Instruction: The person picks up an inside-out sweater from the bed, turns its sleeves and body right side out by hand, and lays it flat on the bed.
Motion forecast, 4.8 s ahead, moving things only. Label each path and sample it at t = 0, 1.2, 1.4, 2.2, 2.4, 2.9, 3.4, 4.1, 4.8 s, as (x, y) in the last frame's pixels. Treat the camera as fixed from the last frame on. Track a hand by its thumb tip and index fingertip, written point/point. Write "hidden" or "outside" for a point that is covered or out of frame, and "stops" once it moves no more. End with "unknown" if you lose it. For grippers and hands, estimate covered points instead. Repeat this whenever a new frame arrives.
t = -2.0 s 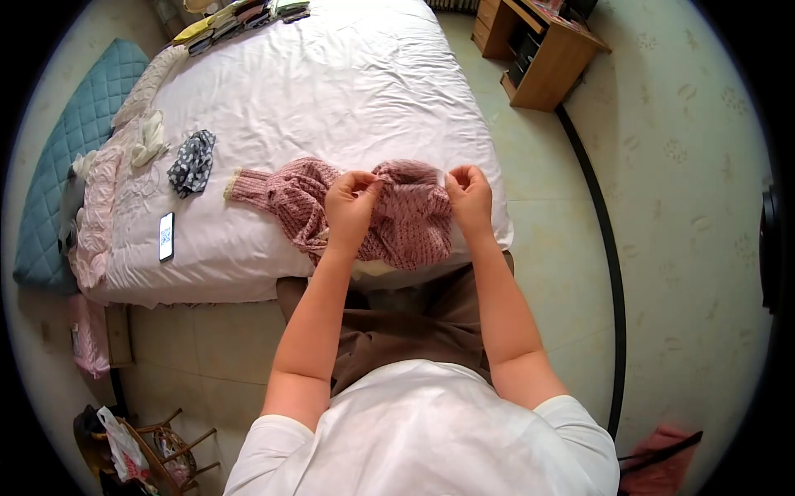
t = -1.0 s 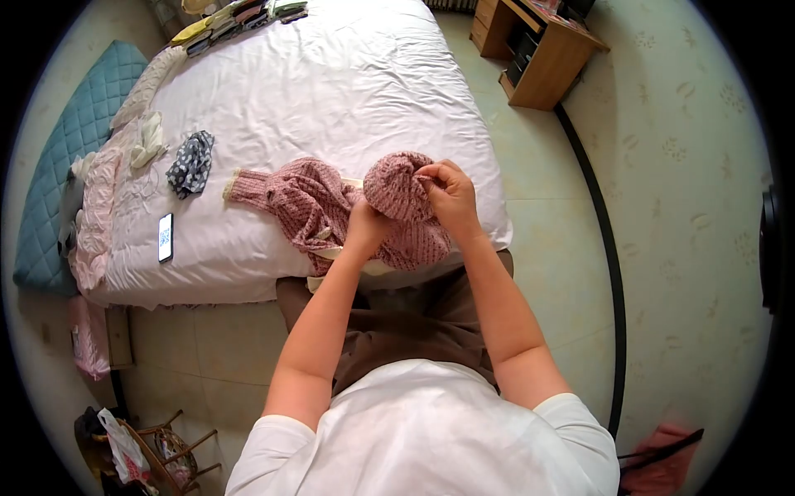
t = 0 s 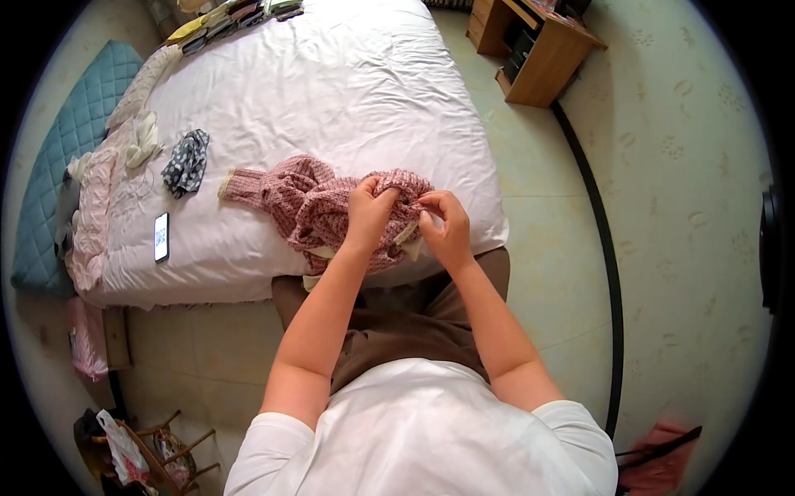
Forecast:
pink knit cardigan with cream trim: (340, 213) (338, 215) (342, 213) (339, 214) (337, 206) (350, 213) (362, 192) (369, 187) (366, 193)
left hand: (396, 187)/(397, 188) (385, 186)/(400, 182) (385, 185)/(398, 187) (382, 186)/(382, 199) (374, 206)/(374, 216) (313, 222)/(306, 213) (311, 171)/(306, 165) (291, 165)/(286, 169) (311, 178)/(318, 161)
right hand: (423, 213)/(424, 201) (433, 187)/(439, 185) (416, 200)/(422, 189) (449, 178)/(437, 176) (522, 150)/(510, 147) (397, 201)/(398, 183) (492, 136)/(489, 129) (461, 146)/(460, 144) (414, 156)/(417, 151)

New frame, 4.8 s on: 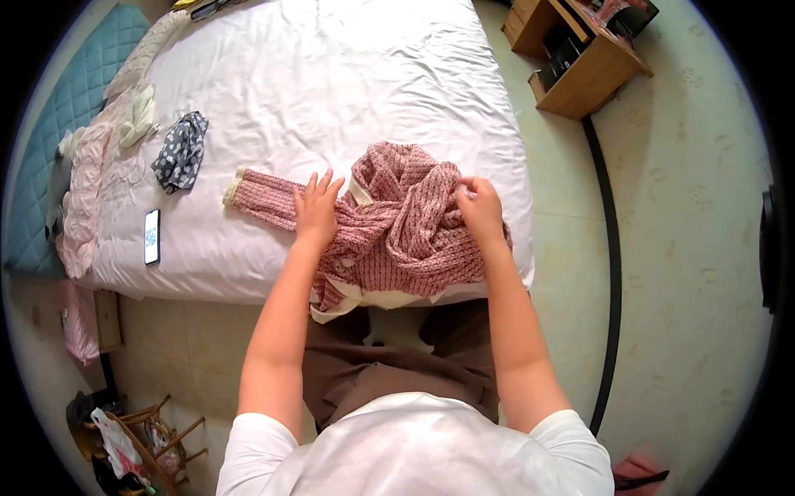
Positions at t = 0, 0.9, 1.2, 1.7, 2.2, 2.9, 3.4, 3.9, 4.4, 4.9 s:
pink knit cardigan with cream trim: (393, 229) (387, 173) (381, 183) (371, 204) (400, 197) (442, 202) (469, 263) (439, 226) (383, 160) (386, 166)
left hand: (327, 201)/(337, 181) (311, 188)/(291, 187) (309, 190)/(309, 189) (266, 218)/(267, 217) (388, 271)/(389, 249) (442, 278)/(443, 269) (427, 212)/(455, 197) (266, 134)/(242, 131) (346, 192)/(336, 161) (387, 248)/(406, 232)
right hand: (455, 193)/(458, 185) (427, 210)/(428, 198) (424, 252)/(420, 245) (427, 283)/(422, 271) (410, 236)/(400, 220) (422, 218)/(433, 195) (531, 308)/(517, 278) (628, 175)/(618, 134) (426, 191)/(435, 168) (478, 210)/(475, 199)

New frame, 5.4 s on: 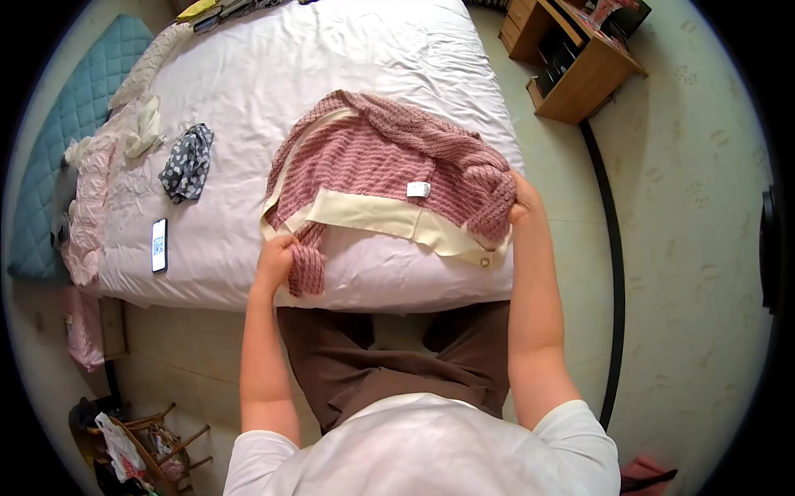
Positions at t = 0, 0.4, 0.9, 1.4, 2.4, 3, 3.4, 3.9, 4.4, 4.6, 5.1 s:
pink knit cardigan with cream trim: (388, 176) (396, 175) (399, 180) (391, 203) (387, 200) (351, 192) (343, 196) (383, 194) (352, 181) (351, 187) (358, 192)
left hand: (292, 248)/(299, 247) (375, 243)/(387, 224) (391, 235)/(392, 236) (428, 289)/(431, 285) (261, 268)/(265, 258) (263, 250)/(232, 247) (283, 238)/(276, 230) (300, 198)/(291, 179) (239, 166)/(239, 168) (241, 160)/(238, 163) (293, 230)/(292, 225)
right hand: (500, 167)/(488, 162) (476, 152)/(482, 139) (477, 251)/(475, 239) (542, 262)/(539, 264) (322, 160)/(318, 154) (329, 221)/(325, 204) (341, 131)/(349, 129) (385, 100)/(397, 100) (357, 74)/(357, 74) (343, 86)/(342, 93) (341, 99)/(343, 105)

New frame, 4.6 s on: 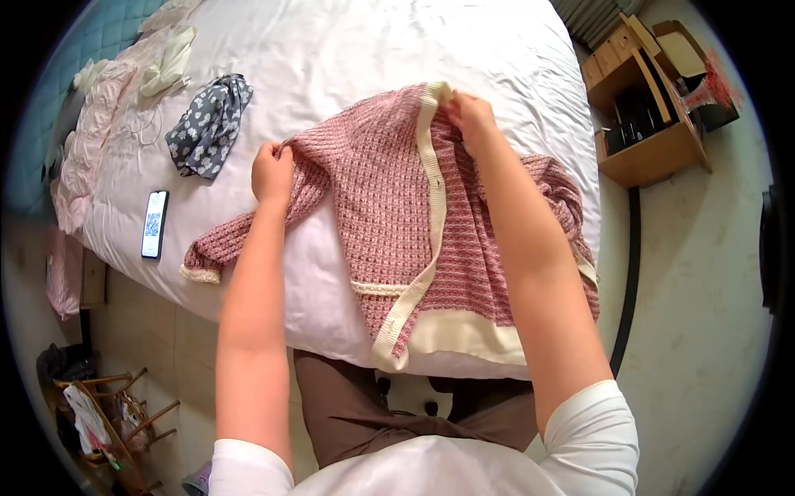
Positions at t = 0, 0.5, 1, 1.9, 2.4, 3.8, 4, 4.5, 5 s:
pink knit cardigan with cream trim: (429, 229) (430, 232) (452, 248) (468, 260) (466, 258) (455, 234) (456, 230) (529, 245) (512, 263)
left hand: (286, 148)/(280, 149) (347, 275)/(344, 264) (385, 302)/(381, 290) (381, 318)/(375, 312) (373, 314)/(371, 314) (453, 267)/(442, 232) (450, 267)/(440, 232) (444, 263)/(438, 231) (508, 230)/(493, 236)
right hand: (454, 91)/(448, 98) (447, 109)/(443, 114) (416, 300)/(436, 289) (458, 294)/(463, 301) (449, 331)/(461, 326) (558, 146)/(556, 149) (578, 120)/(572, 120) (549, 322)/(541, 298) (572, 353)/(579, 343)

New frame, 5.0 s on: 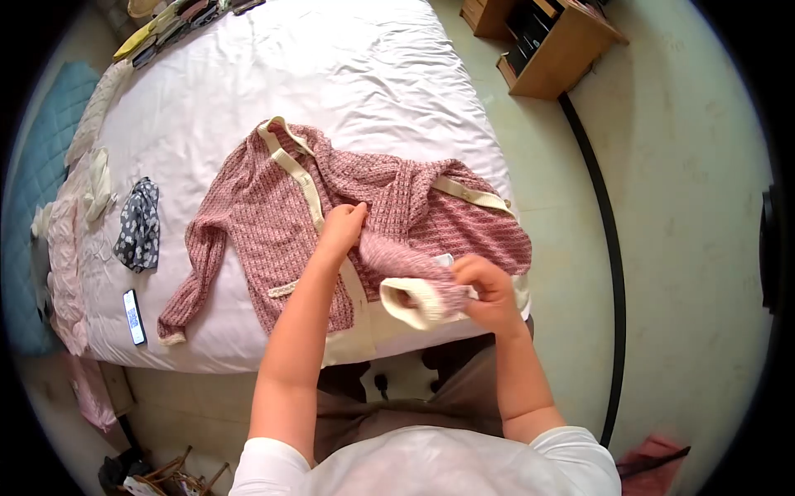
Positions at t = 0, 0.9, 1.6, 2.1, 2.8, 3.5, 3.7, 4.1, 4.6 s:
pink knit cardigan with cream trim: (358, 236) (378, 236) (394, 234) (388, 229) (372, 230) (343, 235) (344, 233) (340, 241) (331, 243)
left hand: (364, 205)/(361, 215) (399, 173)/(401, 173) (421, 168)/(422, 172) (391, 111)/(391, 117) (377, 138)/(360, 149) (324, 133)/(323, 133) (340, 152)/(332, 153) (316, 158)/(308, 150) (262, 297)/(249, 303)
right hand: (446, 300)/(447, 287) (476, 272)/(490, 257) (504, 248)/(508, 246) (481, 269)/(495, 254) (506, 191)/(512, 182) (400, 330)/(398, 302) (435, 290)/(450, 268) (450, 292)/(460, 293) (432, 258)/(440, 260)

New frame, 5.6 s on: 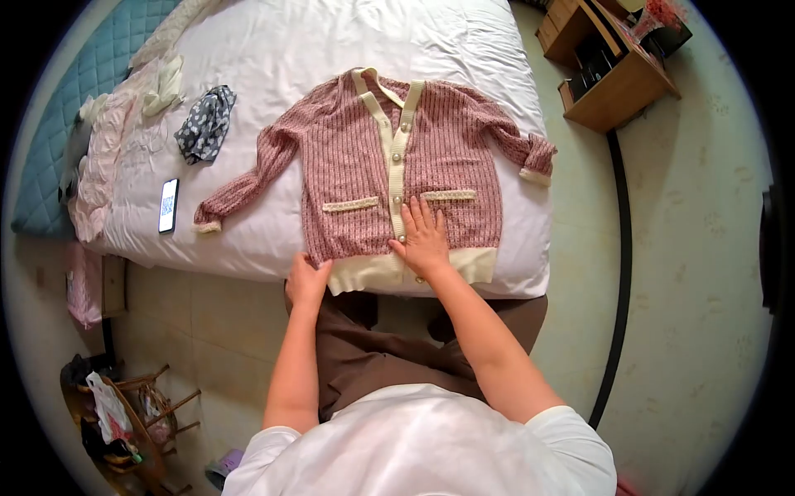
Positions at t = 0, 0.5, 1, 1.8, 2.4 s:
right hand: (394, 236)/(405, 206) (414, 225)/(430, 193) (365, 239)/(363, 215) (354, 171)/(373, 145) (346, 275)/(335, 255)

